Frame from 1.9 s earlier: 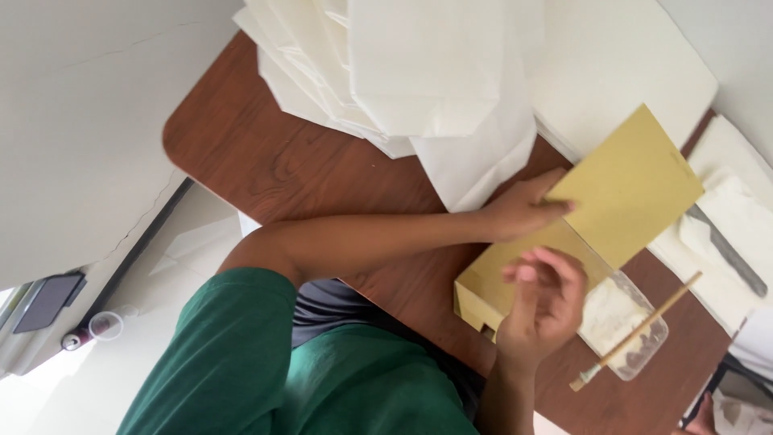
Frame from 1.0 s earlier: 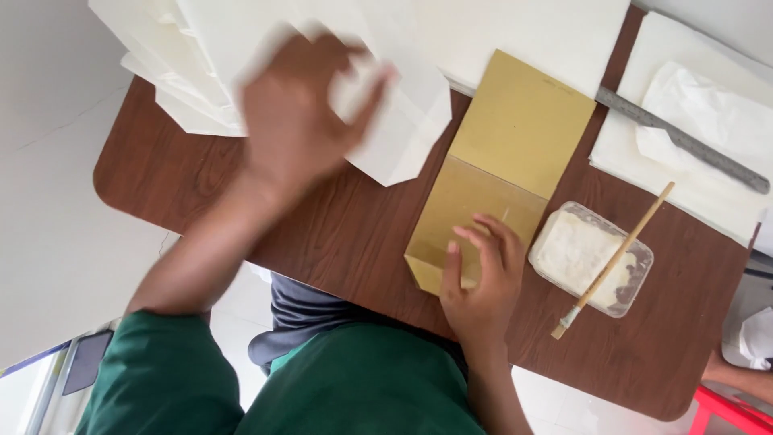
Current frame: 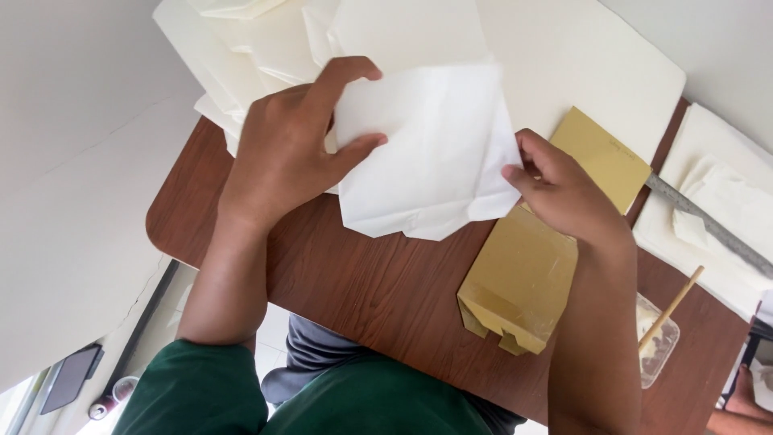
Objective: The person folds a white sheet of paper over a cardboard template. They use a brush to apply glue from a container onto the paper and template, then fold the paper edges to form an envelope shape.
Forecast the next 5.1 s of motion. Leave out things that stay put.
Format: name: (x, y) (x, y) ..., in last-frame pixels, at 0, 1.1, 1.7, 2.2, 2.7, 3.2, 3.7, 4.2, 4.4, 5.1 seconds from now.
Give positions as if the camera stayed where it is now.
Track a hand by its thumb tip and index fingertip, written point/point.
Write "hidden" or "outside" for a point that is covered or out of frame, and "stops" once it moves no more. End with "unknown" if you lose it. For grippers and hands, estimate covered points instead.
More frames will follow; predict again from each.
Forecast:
yellow cardboard template: (546, 239) (546, 239) (546, 239) (546, 239) (546, 239) (546, 239) (546, 239) (560, 251) (570, 259) (671, 347)
white paper sheet: (574, 73) (574, 73) (574, 73) (574, 73) (574, 73) (581, 69) (611, 54) (750, 137) (719, 256) (451, 371)
bunch of folded white paper envelopes: (423, 145) (426, 45) outside outside outside outside outside hidden hidden hidden
left hand: (374, 140)/(367, 79) (328, 61)/(323, 69) (325, 75)/(344, 29) (466, 193)/(482, 185) (485, 142)/(515, 114) (476, 112)/(503, 114) (556, 60)/(554, 73) (638, 83)/(607, 115) (499, 297)/(485, 302) (388, 383)/(421, 385)
right hand: (507, 167)/(528, 178) (464, 73)/(479, 47) (497, 54)/(522, 11) (562, 379)/(565, 340) (467, 351)/(513, 305) (463, 338)/(509, 294) (477, 336)/(502, 298) (508, 336)/(506, 330) (528, 347)/(527, 343) outside

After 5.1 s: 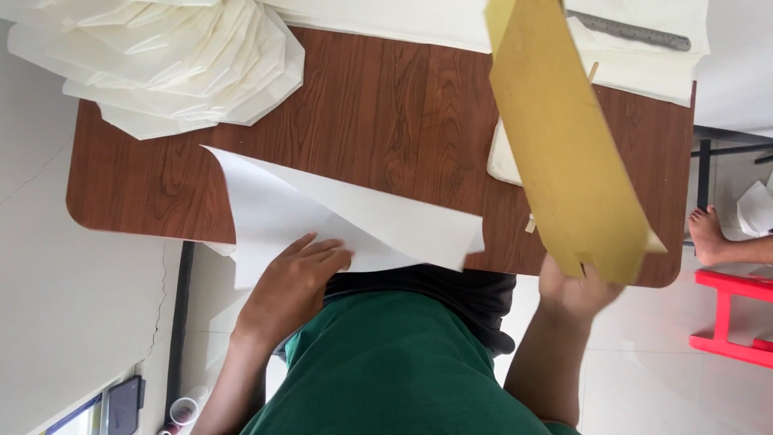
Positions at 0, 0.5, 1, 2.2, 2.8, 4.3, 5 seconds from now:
yellow cardboard template: (562, 139) (447, 131) (371, 131) (338, 137) (407, 171) (422, 96) (421, 95)
white paper sheet: (344, 224) (369, 178) (353, 167) stops
plastic glue tub with brush: (507, 155) (507, 155) (507, 155) (574, 133) (583, 135) stops
left hand: (321, 271)/(350, 262) (385, 215)/(376, 179) (343, 159)/(343, 157) (310, 168)/(313, 157) (336, 179)/(345, 159) (354, 170)/(349, 141) (353, 170)/(350, 141)
right hand: (569, 219)/(598, 211) (533, 275)/(513, 262) (430, 231)/(436, 200) (546, 170)/(566, 86) (442, 238)/(449, 204) (426, 219)/(431, 189) (428, 221)/(431, 196)

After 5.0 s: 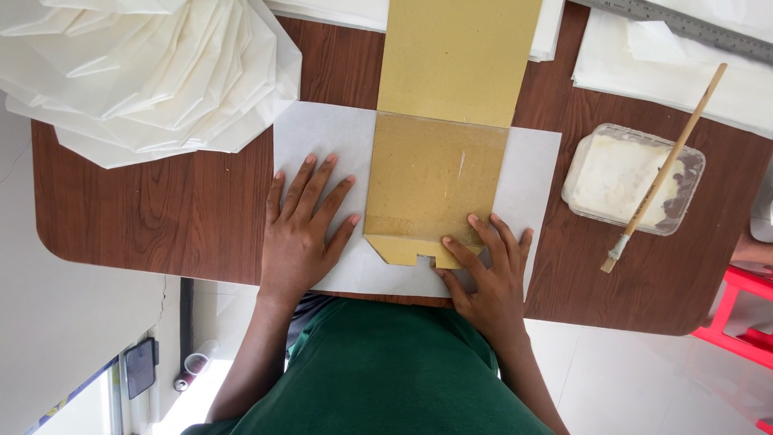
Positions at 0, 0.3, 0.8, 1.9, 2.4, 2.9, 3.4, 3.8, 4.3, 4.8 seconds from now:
white paper sheet: (359, 203) (359, 203) (359, 203) (359, 203) (359, 203) (353, 212) (443, 210) (449, 212) (441, 208) (441, 208)
left hand: (357, 214)/(354, 182) (356, 215)/(353, 182) (357, 214)/(353, 182) (353, 218)/(349, 193) (242, 285)/(238, 269) (327, 283)/(307, 268) (413, 290)/(437, 281) (422, 252)/(429, 212) (424, 245)/(448, 148) (420, 256)/(449, 147)
right hand: (438, 267)/(444, 243) (440, 264)/(443, 239) (439, 266)/(444, 242) (442, 268)/(445, 243) (442, 272)/(447, 248) (441, 274)/(447, 247) (448, 269)/(456, 235) (452, 268)/(438, 245) (454, 268)/(464, 232) (474, 263)/(483, 233)

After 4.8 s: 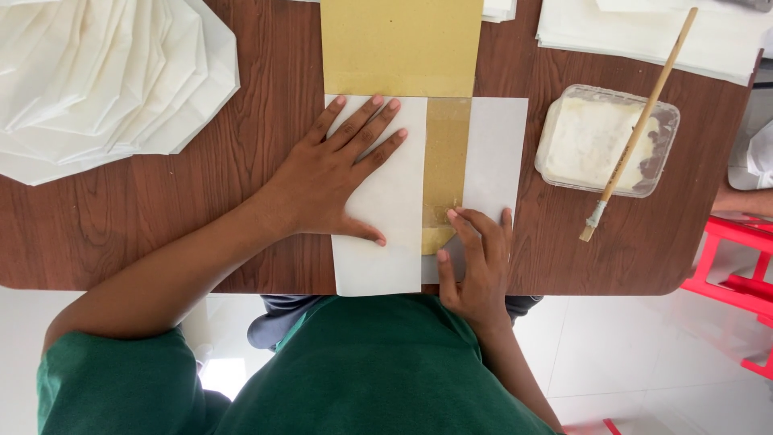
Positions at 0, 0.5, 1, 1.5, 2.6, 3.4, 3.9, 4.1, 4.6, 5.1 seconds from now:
white paper sheet: (411, 193) (411, 193) (411, 193) (411, 193) (411, 193) (411, 193) (411, 193) (408, 192) (399, 198) (390, 194)
left hand: (388, 247)/(406, 128) (389, 244)/(407, 129) (389, 243)/(410, 132) (391, 245)/(410, 133) (388, 195)/(406, 138) (390, 203)/(403, 141) (384, 242)/(405, 139) (382, 242)/(404, 139) (383, 236)/(404, 138) (390, 231)/(406, 132)
right hand: (445, 248)/(452, 217) (455, 244)/(443, 230) (455, 240)/(434, 233) (445, 242)/(416, 224) (405, 276)/(380, 277) (342, 339)/(316, 309) (466, 219)/(509, 204) (472, 212)/(500, 209) (475, 175)/(495, 210) (413, 161)/(422, 177)

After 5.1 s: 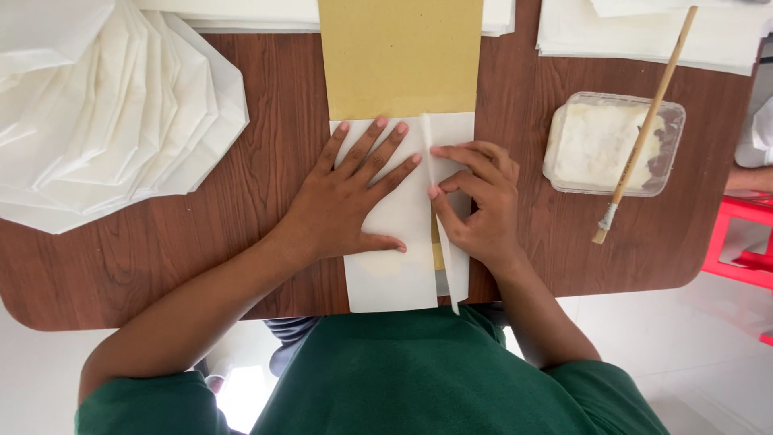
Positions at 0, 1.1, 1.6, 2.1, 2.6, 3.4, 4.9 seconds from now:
left hand: (411, 251)/(421, 154) (413, 248)/(422, 151) (414, 233)/(421, 153) (415, 196)/(415, 154) (416, 196)/(412, 153) (424, 163)/(434, 121) (428, 177)/(417, 150)
right hand: (430, 183)/(441, 197) (430, 184)/(443, 204) (439, 183)/(434, 196) (431, 223)/(451, 162) (425, 340)/(408, 300) (417, 238)/(437, 211) (468, 206)/(472, 158)

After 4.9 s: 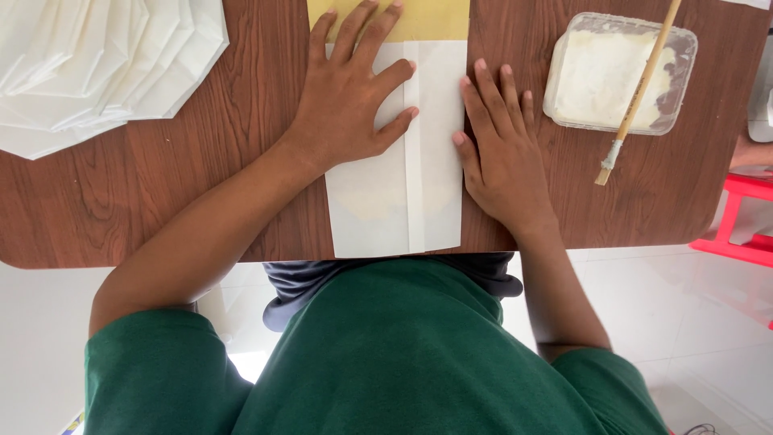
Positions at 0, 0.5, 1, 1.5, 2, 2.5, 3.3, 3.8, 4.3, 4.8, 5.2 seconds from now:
left hand: (417, 104)/(405, 73) (420, 101)/(410, 41) (417, 88)/(392, 54) (389, 66)/(408, 36) (385, 65)/(403, 49) (380, 64)/(401, 50) (365, 55)/(393, 51) (385, 78)/(400, 30) (383, 76)/(392, 59) (401, 93)/(394, 72) (400, 94)/(397, 76)
right hand: (458, 131)/(464, 79) (422, 118)/(423, 57) (425, 119)/(414, 71) (429, 118)/(407, 82) (409, 185)/(393, 124) (424, 285)/(393, 252) (367, 212)/(367, 127) (376, 215)/(359, 175) (474, 171)/(480, 140) (514, 192)/(519, 167) (733, 43)/(719, 54)

